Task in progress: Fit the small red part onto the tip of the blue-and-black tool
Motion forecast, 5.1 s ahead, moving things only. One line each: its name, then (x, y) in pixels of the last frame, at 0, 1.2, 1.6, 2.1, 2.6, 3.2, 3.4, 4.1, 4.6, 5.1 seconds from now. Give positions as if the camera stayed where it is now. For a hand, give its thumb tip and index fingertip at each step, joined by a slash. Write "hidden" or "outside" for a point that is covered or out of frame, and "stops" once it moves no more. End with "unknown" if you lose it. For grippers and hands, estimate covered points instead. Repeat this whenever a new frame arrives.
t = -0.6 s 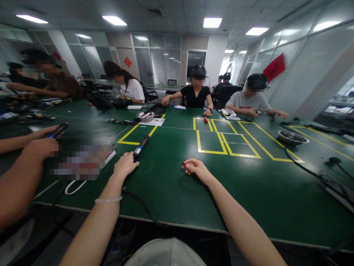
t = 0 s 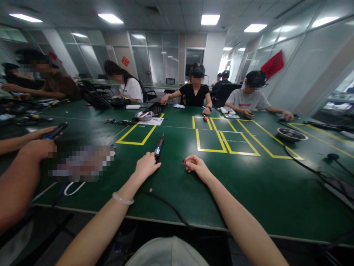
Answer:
blue-and-black electric screwdriver: (157, 151) (182, 156) (183, 156) (184, 155) (182, 154) (153, 149) (143, 150) stops
small red part: (185, 162) (182, 166) (182, 165) hidden hidden hidden hidden (144, 157) stops
left hand: (160, 163)/(155, 157) (183, 170)/(180, 159) (183, 169)/(180, 161) (182, 164)/(181, 161) (180, 166)/(183, 154) (155, 158)/(155, 149) (147, 156)/(145, 149) (144, 159)/(142, 153) (144, 157)/(141, 155) (144, 159)/(141, 156)
right hand: (186, 163)/(186, 161) (185, 168)/(183, 167) (184, 166)/(182, 168) (185, 165)/(182, 166) (189, 162)/(187, 162) stops

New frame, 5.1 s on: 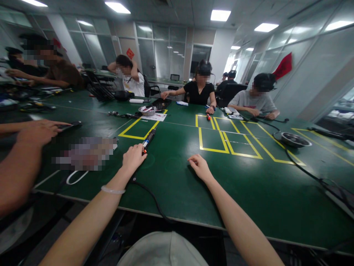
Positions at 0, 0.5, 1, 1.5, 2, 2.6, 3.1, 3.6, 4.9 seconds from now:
blue-and-black electric screwdriver: (145, 145) (145, 145) (147, 142) (146, 144) (146, 144) (151, 146) (177, 152) (181, 154) (177, 151)
small red part: (145, 151) (145, 151) (147, 147) (187, 163) (185, 163) (184, 163) (183, 163) (181, 164) hidden
left hand: (146, 154)/(143, 151) (146, 153)/(143, 151) (150, 148)/(147, 147) (188, 165)/(191, 159) (162, 151)/(162, 143) (153, 156)/(148, 151) (178, 164)/(177, 151) (181, 168)/(182, 153) (175, 163)/(178, 151)
right hand: (190, 161)/(188, 162) (190, 161)/(188, 162) (190, 161)/(188, 161) (188, 159)/(188, 163) (187, 162)/(188, 162) (186, 164)/(185, 161) (185, 165)/(186, 163) (184, 166)/(183, 166) (191, 160)/(188, 159)

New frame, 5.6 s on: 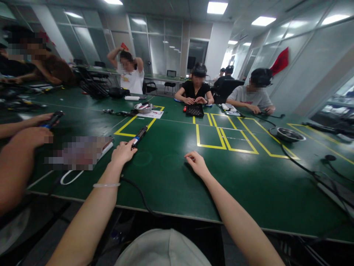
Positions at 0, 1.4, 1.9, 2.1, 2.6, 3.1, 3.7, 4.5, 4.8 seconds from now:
blue-and-black electric screwdriver: (137, 140) (134, 140) (135, 138) (133, 140) (148, 142) (176, 148) stops
left hand: (137, 148)/(135, 140) (183, 164)/(190, 154) (141, 147)/(137, 139) (135, 149)/(130, 145) (150, 153)/(146, 146) (177, 162)/(174, 151) (179, 163)/(178, 153) (179, 160)/(177, 151) (177, 160)/(177, 149)
right hand: (187, 158)/(185, 158) (182, 160)/(183, 162) (184, 159)/(185, 158) (184, 159)/(185, 158) (184, 158)/(185, 156) (184, 159)/(185, 157) (181, 162)/(180, 161) (181, 160)/(179, 160) (185, 159)/(183, 158)

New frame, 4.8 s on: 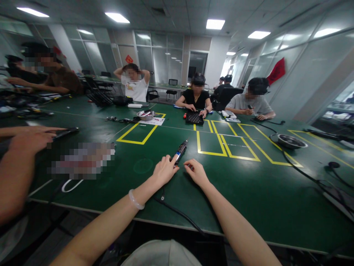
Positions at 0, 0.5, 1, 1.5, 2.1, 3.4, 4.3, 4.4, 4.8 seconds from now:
blue-and-black electric screwdriver: (177, 156) (151, 150) (132, 147) (132, 147) (130, 148) (136, 148) (182, 158) stops
left hand: (177, 168)/(178, 156) (152, 159)/(151, 150) (134, 154)/(132, 148) (134, 156)/(131, 152) (180, 172)/(181, 170) (139, 157)/(133, 154) (181, 172)/(178, 164) (181, 171)/(178, 164) (183, 171)/(181, 159)

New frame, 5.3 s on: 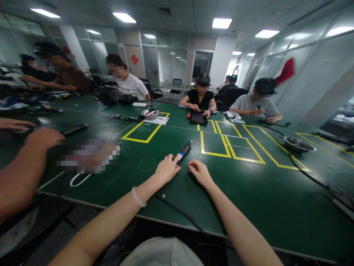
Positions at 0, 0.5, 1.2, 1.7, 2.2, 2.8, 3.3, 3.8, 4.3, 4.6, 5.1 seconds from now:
blue-and-black electric screwdriver: (181, 156) (147, 147) (142, 145) (141, 146) (141, 146) (143, 145) (174, 153) (186, 158) (186, 158) (186, 157) (167, 153)
left hand: (179, 167)/(180, 156) (148, 154)/(146, 147) (144, 150)/(142, 150) (185, 173)/(183, 173) (164, 156)/(164, 149) (145, 154)/(140, 151) (174, 165)/(170, 160) (184, 173)/(182, 164) (186, 173)/(182, 164) (185, 169)/(181, 164) (166, 163)/(162, 158)

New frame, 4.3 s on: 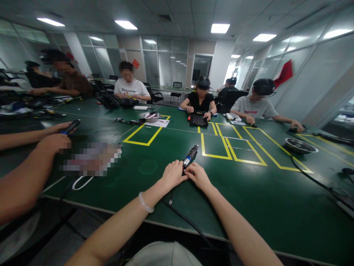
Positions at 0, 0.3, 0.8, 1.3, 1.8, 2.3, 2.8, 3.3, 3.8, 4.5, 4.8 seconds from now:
blue-and-black electric screwdriver: (188, 160) (187, 159) (168, 155) (144, 148) (145, 148) (144, 148) (144, 148) (144, 148) (144, 150) (182, 157) (188, 161)
small red part: (185, 170) (185, 169) hidden hidden hidden (170, 162) (185, 173) (188, 173) (187, 173) stops
left hand: (187, 176)/(183, 167) (186, 171)/(182, 167) (167, 165)/(163, 161) (145, 156)/(140, 151) (144, 156)/(142, 154) (171, 164)/(171, 163) (189, 178)/(186, 177) (165, 160)/(165, 152) (146, 158)/(140, 154) (182, 171)/(177, 163) (187, 174)/(184, 166)

